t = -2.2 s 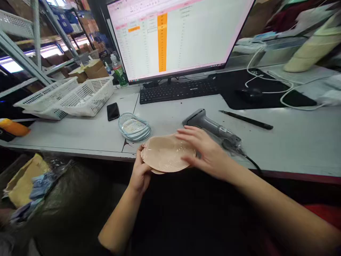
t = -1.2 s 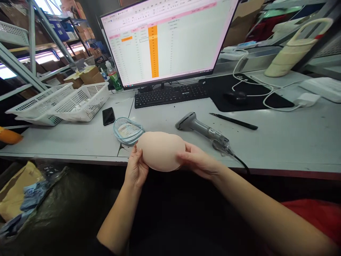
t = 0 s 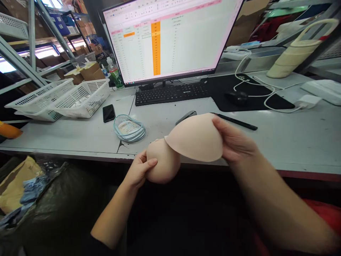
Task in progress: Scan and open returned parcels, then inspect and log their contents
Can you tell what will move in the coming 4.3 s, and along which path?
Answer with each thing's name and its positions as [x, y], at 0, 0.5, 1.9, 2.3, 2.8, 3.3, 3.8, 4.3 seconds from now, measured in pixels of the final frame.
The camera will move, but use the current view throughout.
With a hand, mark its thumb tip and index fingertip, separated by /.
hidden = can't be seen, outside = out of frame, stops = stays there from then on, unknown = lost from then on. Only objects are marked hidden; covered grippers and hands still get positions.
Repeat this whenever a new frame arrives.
beige adhesive bra: [182, 145] [182, 161] [150, 132] [159, 143] [166, 143] [162, 153] [152, 140] [178, 142]
left hand: [157, 158]/[158, 145] [144, 148]/[148, 145] [146, 140]/[139, 126] [140, 138]/[143, 131] [147, 145]/[147, 138] [138, 149]/[143, 143] [140, 142]/[140, 134] [159, 164]/[171, 160]
right hand: [206, 116]/[200, 120] [240, 146]/[232, 141] [176, 119]/[173, 102] [169, 150]/[166, 134] [170, 156]/[166, 145] [186, 166]/[176, 128] [179, 155]/[185, 129] [187, 140]/[185, 134]

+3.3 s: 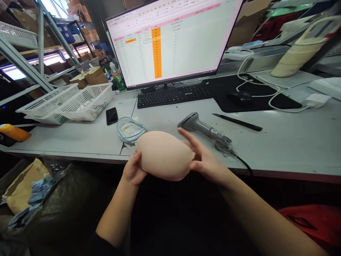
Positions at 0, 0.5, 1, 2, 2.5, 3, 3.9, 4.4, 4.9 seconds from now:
beige adhesive bra: [164, 155] [155, 142] [180, 144] [191, 142] [176, 161] [157, 154] [163, 153] [162, 144] [163, 136]
clear zip pouch with blue trim: [131, 130] [131, 130] [131, 130] [132, 134] [133, 154] [146, 156] [162, 158] [164, 143] [165, 136]
left hand: [141, 151]/[146, 145] [143, 144]/[142, 137] [161, 165]/[173, 161] [134, 124]/[137, 128] [147, 134]/[154, 133] [159, 140]/[165, 140] [161, 139]/[166, 135] [164, 137]/[169, 127] [162, 136]/[169, 127]
right hand: [187, 168]/[177, 130] [181, 157]/[186, 132] [189, 141]/[187, 136] [201, 139]/[201, 130] [191, 171]/[192, 150] [167, 160]/[155, 145] [175, 161]/[177, 163] [168, 155]/[168, 149] [172, 135]/[172, 140]

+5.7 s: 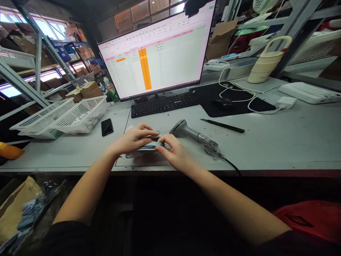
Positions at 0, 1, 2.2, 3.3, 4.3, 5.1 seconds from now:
clear zip pouch with blue trim: [145, 147] [134, 134] [140, 148] [140, 166] [138, 165] [143, 175]
left hand: [152, 139]/[160, 135] [126, 136]/[132, 130] [134, 145]/[129, 139] [130, 153]/[130, 146] [124, 143]/[127, 143] [137, 156]/[138, 142]
right hand: [156, 145]/[158, 147] [159, 142]/[159, 131] [168, 143]/[169, 148] [153, 157]/[152, 162] [156, 162]/[154, 170] [157, 164]/[155, 166]

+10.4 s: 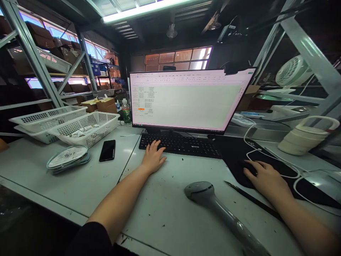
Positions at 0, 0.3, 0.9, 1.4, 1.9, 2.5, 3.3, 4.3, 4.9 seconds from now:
left hand: [164, 157]/[164, 148] [164, 158]/[164, 149] [155, 151]/[152, 146] [162, 155]/[155, 145] [161, 154]/[156, 144] [161, 154]/[156, 145] [159, 151]/[150, 139] [162, 152]/[158, 143] [161, 152]/[158, 143]

